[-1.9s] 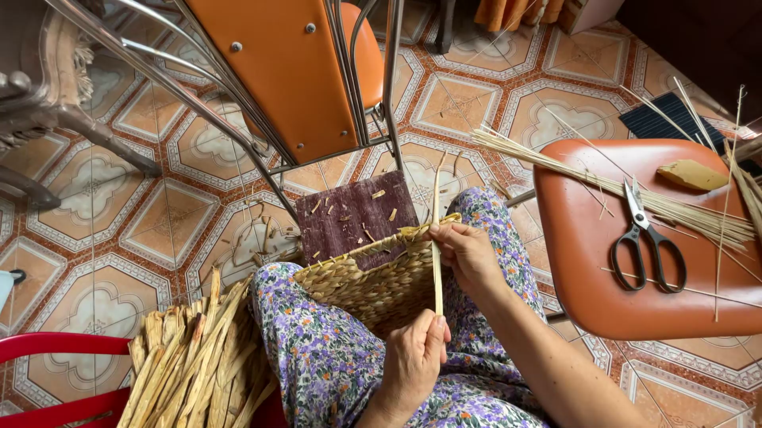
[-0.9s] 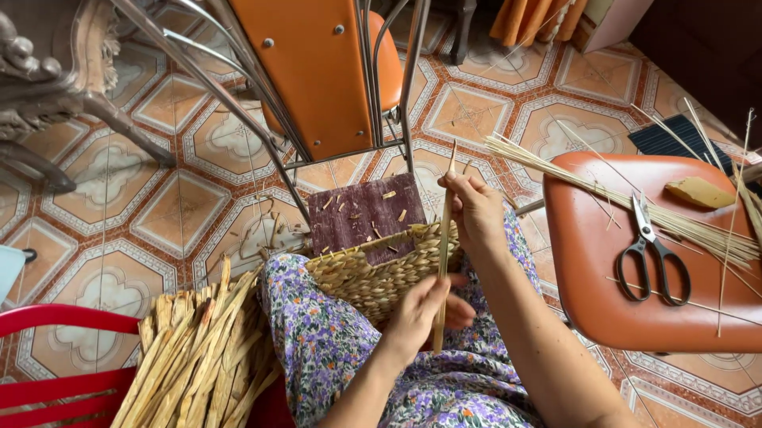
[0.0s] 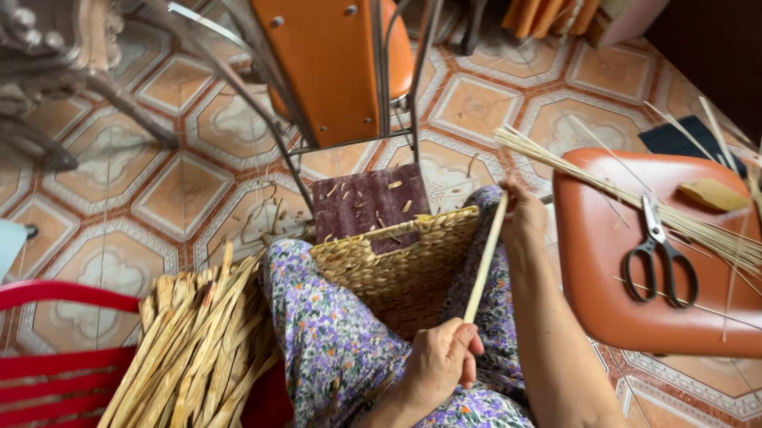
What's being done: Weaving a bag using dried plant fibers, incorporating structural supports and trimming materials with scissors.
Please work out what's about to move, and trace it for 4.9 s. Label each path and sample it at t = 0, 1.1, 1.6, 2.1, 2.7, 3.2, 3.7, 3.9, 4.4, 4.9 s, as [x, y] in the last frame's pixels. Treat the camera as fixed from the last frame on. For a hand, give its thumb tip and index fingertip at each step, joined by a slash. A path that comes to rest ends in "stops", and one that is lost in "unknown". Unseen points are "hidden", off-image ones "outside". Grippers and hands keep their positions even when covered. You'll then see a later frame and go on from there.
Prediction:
woven fiber bag panel: [399, 271] [399, 271] [391, 278] [395, 276] [389, 219] [385, 191] [451, 210] [470, 246] [418, 227] [409, 237]
dried plant fiber strip: [486, 259] [376, 293] [486, 340] [493, 277] [490, 198] [505, 164] [464, 52] outside [350, 188] [428, 180]
left hand: [470, 320]/[476, 349] [348, 290]/[360, 291] [324, 256]/[331, 250] [317, 250]/[326, 248] [282, 129]/[288, 125] [258, 79]/[269, 79] outside outside [229, 109]/[311, 87] [286, 238]/[312, 220]
right hand: [507, 180]/[504, 180] [386, 297]/[390, 302] [433, 252]/[430, 249] [459, 224]/[451, 222] [460, 136]/[456, 128] [460, 85]/[460, 80] unknown

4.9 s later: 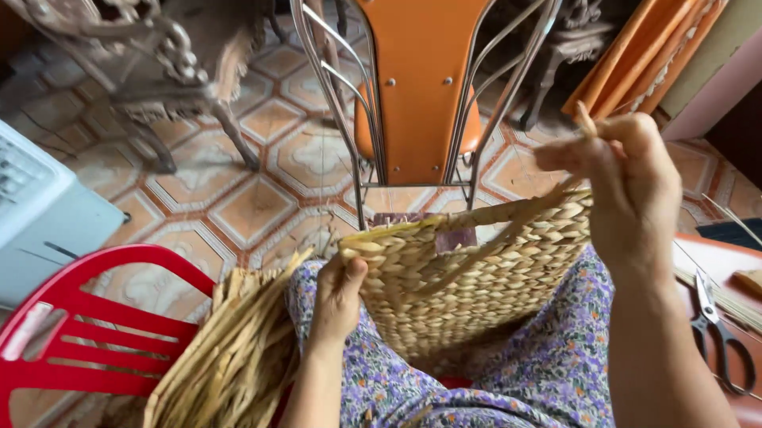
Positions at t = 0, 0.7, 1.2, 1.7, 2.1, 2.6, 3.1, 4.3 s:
woven fiber bag panel: [464, 285] [450, 318] [446, 320] [461, 310] [464, 310] [463, 310] [460, 302] [439, 315]
dried plant fiber strip: [500, 235] [521, 285] [474, 300] [399, 298] [397, 295] [389, 289] [382, 294] [383, 238]
left hand: [357, 263]/[378, 253] [388, 295]/[392, 279] [383, 287]/[389, 282] [387, 289]/[390, 286] [386, 291]/[389, 287] [383, 273]/[391, 277] [344, 286]/[355, 287] [380, 287]/[382, 288]
right hand: [587, 136]/[580, 143] [527, 267]/[526, 271] [489, 312]/[486, 315] [409, 305]/[406, 313] [406, 301]/[401, 307] [398, 294]/[395, 302] [394, 313]/[398, 306] [394, 184]/[394, 183]

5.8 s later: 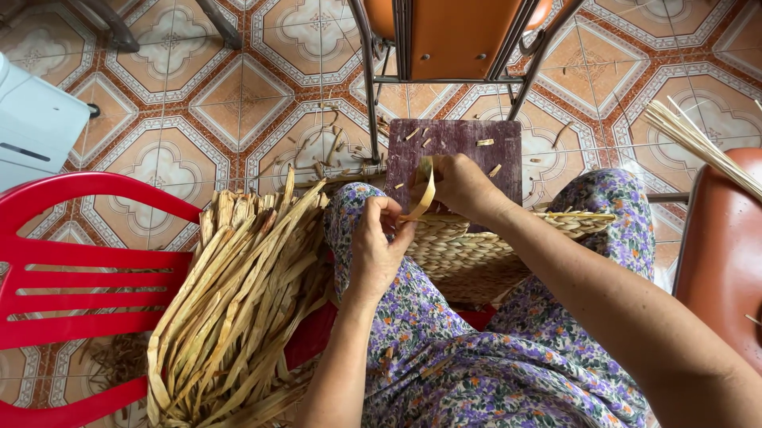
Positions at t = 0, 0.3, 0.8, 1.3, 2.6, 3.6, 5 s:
woven fiber bag panel: [476, 259] [476, 261] [461, 262] [494, 253] [471, 262] stops
dried plant fiber strip: [427, 193] [435, 201] [420, 182] [416, 199] [417, 125] [412, 185] [411, 196]
left hand: [413, 223]/[398, 212] [411, 229]/[398, 209] [404, 209]/[403, 214] [403, 209]/[403, 220] [410, 214]/[405, 218] [413, 226]/[399, 217] [408, 227]/[398, 217]
right hand: [415, 193]/[414, 189] [415, 208]/[414, 202] [439, 212]/[441, 202] [404, 288]/[402, 284] [420, 114]/[405, 92] [415, 175]/[414, 181] [409, 213]/[405, 212]

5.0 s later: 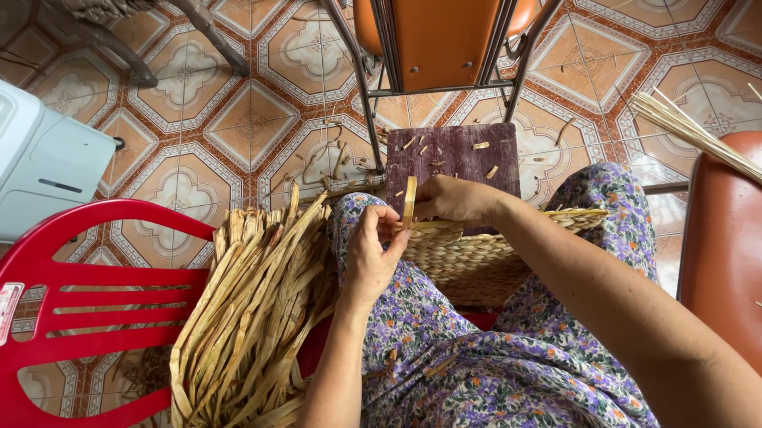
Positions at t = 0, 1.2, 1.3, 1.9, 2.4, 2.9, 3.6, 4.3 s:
woven fiber bag panel: [470, 262] [511, 245] [513, 250] [471, 266] [469, 260] [474, 261] stops
dried plant fiber strip: [410, 200] [417, 294] [418, 299] [497, 248] [413, 153] [415, 189] [416, 196] [404, 185]
left hand: [407, 231]/[396, 222] [406, 213]/[403, 220] [407, 213]/[404, 220] [416, 231]/[415, 218] [402, 220]/[402, 223] [419, 232]/[410, 226] [420, 233]/[399, 222] [411, 227]/[407, 224]
right hand: [408, 217]/[406, 216] [444, 281]/[432, 269] [436, 266]/[407, 255] [464, 242]/[454, 227] [412, 123]/[400, 114] [419, 186]/[414, 188] [418, 202]/[414, 202] [423, 216]/[422, 210]

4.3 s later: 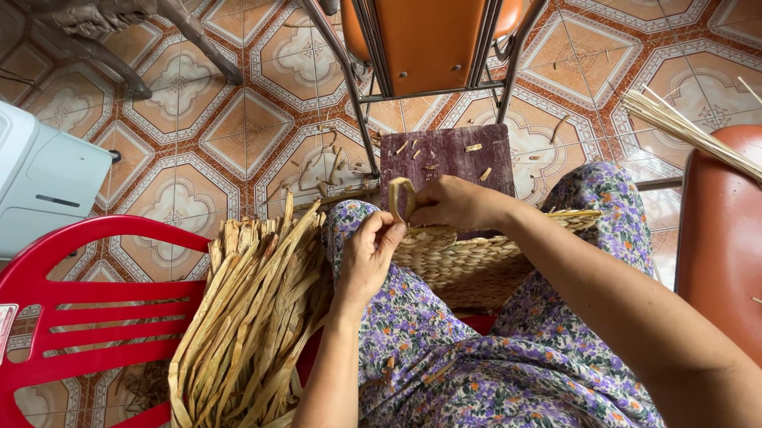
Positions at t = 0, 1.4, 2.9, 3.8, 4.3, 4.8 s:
woven fiber bag panel: [473, 264] [463, 264] [472, 263] [475, 262] [505, 249] [511, 250]
dried plant fiber strip: [399, 188] [440, 240] [410, 196] [412, 199] [414, 210] [435, 298]
right hand: [419, 219]/[418, 212] [474, 267]/[460, 259] [417, 194]/[417, 199] [427, 208]/[430, 199] [424, 276]/[427, 268] [431, 275]/[414, 261]

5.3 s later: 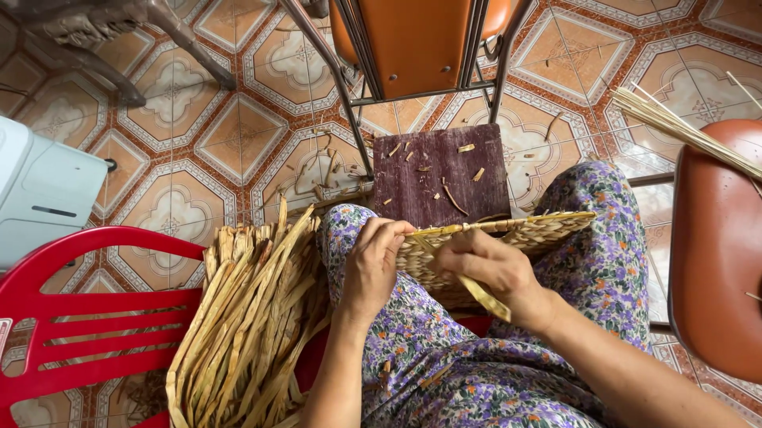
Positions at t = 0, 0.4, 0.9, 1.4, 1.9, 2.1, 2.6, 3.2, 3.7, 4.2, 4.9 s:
woven fiber bag panel: [464, 264] [460, 267] [465, 265] [468, 263] [468, 265] [446, 264] [453, 276] [448, 277] [457, 265] [464, 265] [467, 262]
dried plant fiber strip: [476, 291] [396, 171] [411, 196] [413, 201] [413, 212] [415, 203] [432, 276] [468, 279] [420, 173] [414, 197] [409, 201]
left hand: [403, 236]/[410, 229] [405, 226]/[406, 229] [420, 236]/[413, 232] [419, 234]/[403, 229] [415, 239]/[409, 232] [407, 222]/[409, 234] [409, 220]/[408, 231] [410, 237]/[409, 229] [397, 239]/[409, 232] [412, 227]/[406, 227] [416, 234]/[397, 225]
right hand: [449, 274]/[435, 259] [400, 163]/[381, 130] [418, 178]/[417, 188] [416, 192]/[415, 199] [429, 209]/[426, 203] [438, 237]/[431, 214] [453, 278]/[432, 264] [452, 271]/[437, 258] [417, 197]/[411, 171] [417, 179]/[409, 169] [411, 186]/[406, 189]

